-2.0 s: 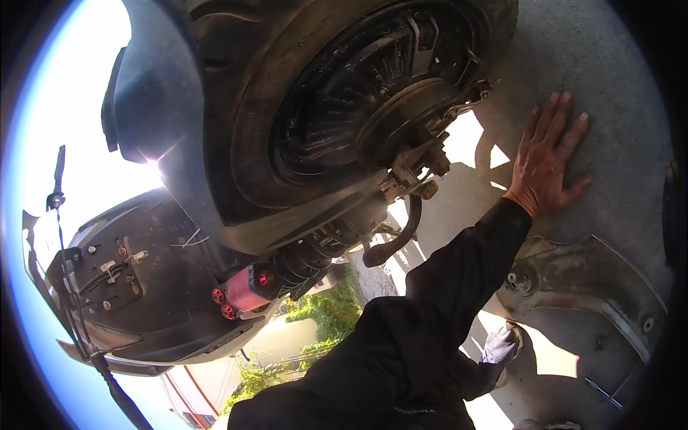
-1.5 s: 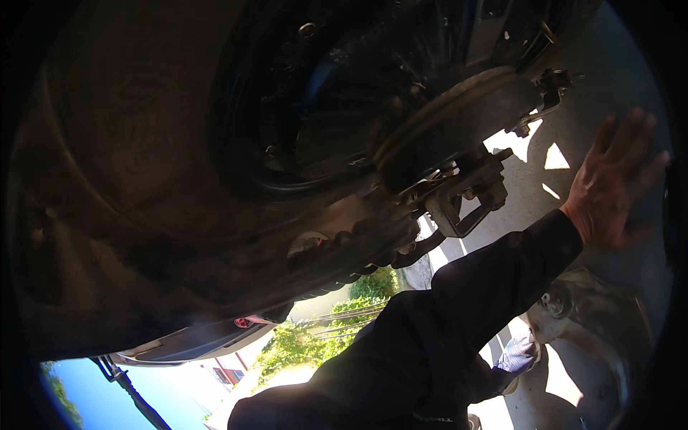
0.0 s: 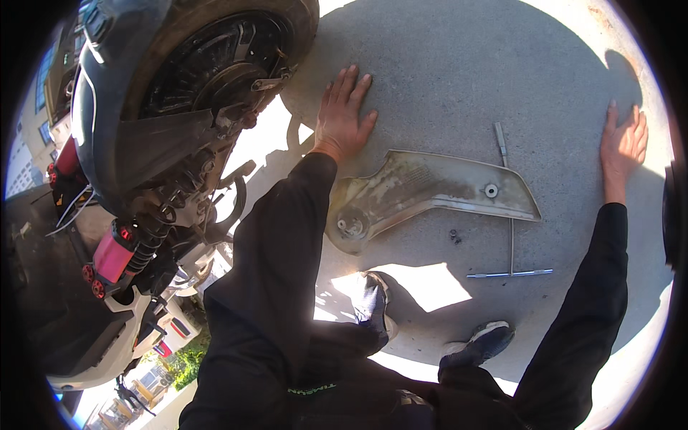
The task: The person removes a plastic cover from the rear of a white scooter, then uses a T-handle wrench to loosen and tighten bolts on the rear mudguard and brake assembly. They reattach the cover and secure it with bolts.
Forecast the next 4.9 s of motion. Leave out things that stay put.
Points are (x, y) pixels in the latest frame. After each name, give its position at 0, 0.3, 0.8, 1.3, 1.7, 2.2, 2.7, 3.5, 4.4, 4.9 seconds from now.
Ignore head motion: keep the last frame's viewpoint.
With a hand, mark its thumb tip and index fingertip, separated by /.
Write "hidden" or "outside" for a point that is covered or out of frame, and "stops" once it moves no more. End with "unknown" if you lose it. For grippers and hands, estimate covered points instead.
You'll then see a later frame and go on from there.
gold plastic swingarm cover: (425, 185) (425, 185) (425, 185) (425, 185) (412, 184) (418, 166) (412, 196) (401, 207) stops
metal T-handle wrench: (512, 228) (512, 228) (512, 228) (512, 228) (511, 239) (510, 245) (517, 294) (345, 198) (339, 218) (336, 204)
left hand: (375, 111)/(369, 75) (360, 162)/(359, 135) (323, 266)/(322, 246) (311, 208)/(310, 194) (341, 188)/(340, 168) (353, 180)/(352, 150) (346, 190)/(356, 170) (275, 117)/(280, 109) (310, 162)/(330, 168) (303, 149)/(324, 156)

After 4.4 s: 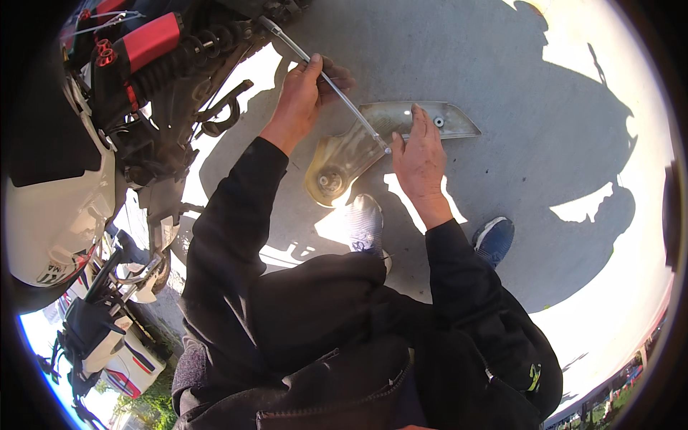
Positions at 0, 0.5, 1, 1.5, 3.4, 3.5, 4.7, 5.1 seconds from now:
metal T-handle wrench: (342, 96) (339, 83) (326, 88) (325, 87) (328, 97) (327, 94) (322, 91) (320, 88)
left hand: (316, 57)/(330, 65) (311, 47)/(325, 58) (298, 42)/(311, 53) (295, 38)/(307, 47) (282, 30)/(294, 36) (283, 28)/(296, 35) (282, 27)/(290, 32) (278, 25)/(284, 26)
right hand: (381, 127)/(384, 135) (383, 123)/(371, 142) (374, 134)/(384, 135) (377, 126)/(356, 142) (366, 149)/(369, 143) (368, 143)/(368, 141) (360, 109)/(342, 123) (344, 126)/(348, 115)

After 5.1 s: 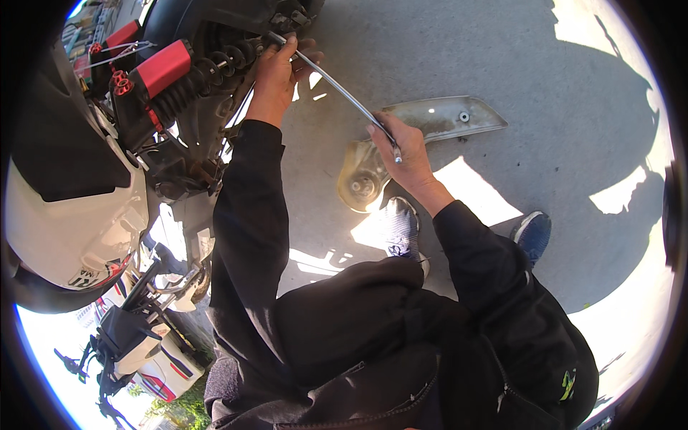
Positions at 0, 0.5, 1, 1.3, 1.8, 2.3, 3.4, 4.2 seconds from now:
gold plastic swingarm cover: (409, 120) (409, 120) (409, 120) (409, 120) (409, 120) (409, 120) (409, 120) (366, 122)
metal T-handle wrench: (344, 92) (319, 69) (330, 71) (338, 67) (336, 61) (550, 50) (540, 60) (496, 69)
left hand: (291, 35)/(299, 36) (384, 151)/(380, 102) (418, 152)/(427, 126) (420, 142)/(426, 128) (417, 139)/(423, 109) outside unknown
right hand: (371, 128)/(374, 117) (375, 133)/(373, 113) (379, 144)/(383, 129) (383, 135)/(377, 120) (384, 135)/(382, 118) (535, 92)/(541, 77) (506, 83)/(511, 68) (459, 67)/(455, 64)

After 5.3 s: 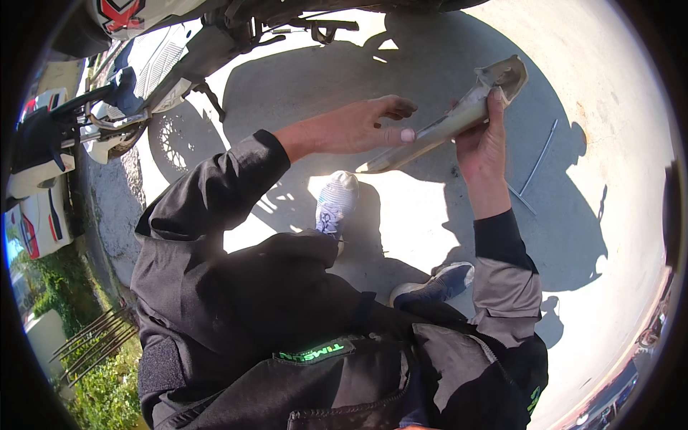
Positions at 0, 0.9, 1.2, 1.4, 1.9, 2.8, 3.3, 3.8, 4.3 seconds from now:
gold plastic swingarm cover: (451, 124) (462, 52) (418, 17) outside outside outside outside (370, 0) outside
left hand: (410, 133)/(405, 104) (407, 44)/(432, 29) (366, 22)/(395, 5) (329, 16)/outside (267, 37)/(253, 26) (267, 33)/(255, 20) (271, 30)/(249, 19) (271, 30)/(245, 19) (280, 29)/(249, 21)
right hand: (495, 93)/(480, 91) (551, 89)/(518, 76) (522, 40)/(496, 30) (488, 17)/(466, 10) outside/(425, 2) outside outside/(425, 11) outside/(429, 13) outside/(414, 4)

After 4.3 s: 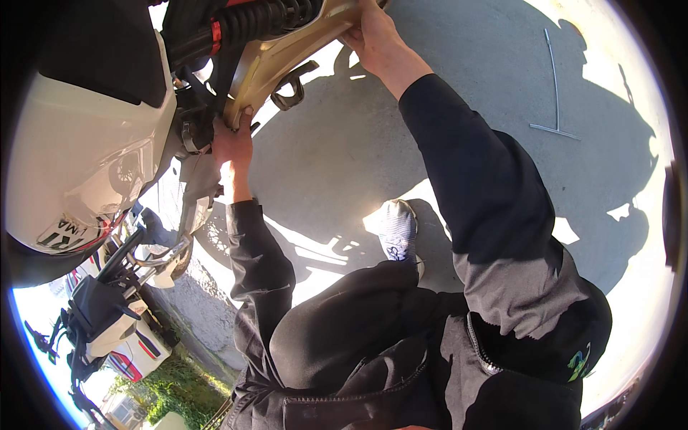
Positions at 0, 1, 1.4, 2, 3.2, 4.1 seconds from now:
gold plastic swingarm cover: (282, 48) (269, 57) (292, 37) (264, 40) (277, 46) (289, 45)
small dark bolt: hidden hidden (490, 144) (490, 144) (470, 108) (369, 8)
left hand: (248, 109)/(218, 116) (241, 110)/(217, 119) (232, 116)/(199, 120) (220, 117)/(198, 124) (229, 117)/(211, 125) (230, 118)/(218, 128)
right hand: outside/(344, 5) (289, 32)/(296, 41) (289, 58)/(313, 55) (491, 150)/(493, 132) (461, 115)/(460, 115) (362, 8)/(349, 10)

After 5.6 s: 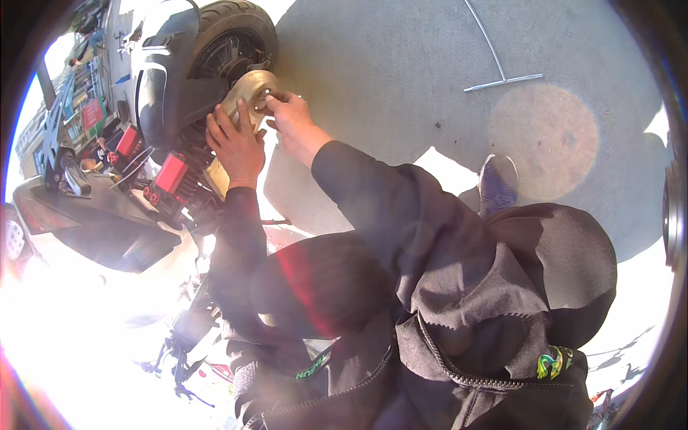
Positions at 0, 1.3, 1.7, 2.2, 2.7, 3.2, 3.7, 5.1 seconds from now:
gold plastic swingarm cover: (237, 118) (264, 106) (273, 106) (286, 108) (283, 114) (253, 99) stops
small dark bolt: (267, 97) (323, 93) (317, 92) (329, 96) (323, 98) (292, 59) (282, 54) (281, 56)
left hand: (258, 131)/(242, 100) (276, 105)/(268, 85) (268, 125)/(262, 119) (275, 137)/(272, 131) (273, 145)/(269, 135) (245, 115)/(237, 105) (241, 110)/(237, 96) (240, 112)/(237, 101)
right hand: (269, 97)/(266, 98) (327, 92)/(327, 92) (322, 93)/(322, 89) (332, 95)/(329, 91) (328, 93)/(324, 89) (296, 58)/(299, 53) (287, 54)/(286, 50) (287, 57)/(293, 62)

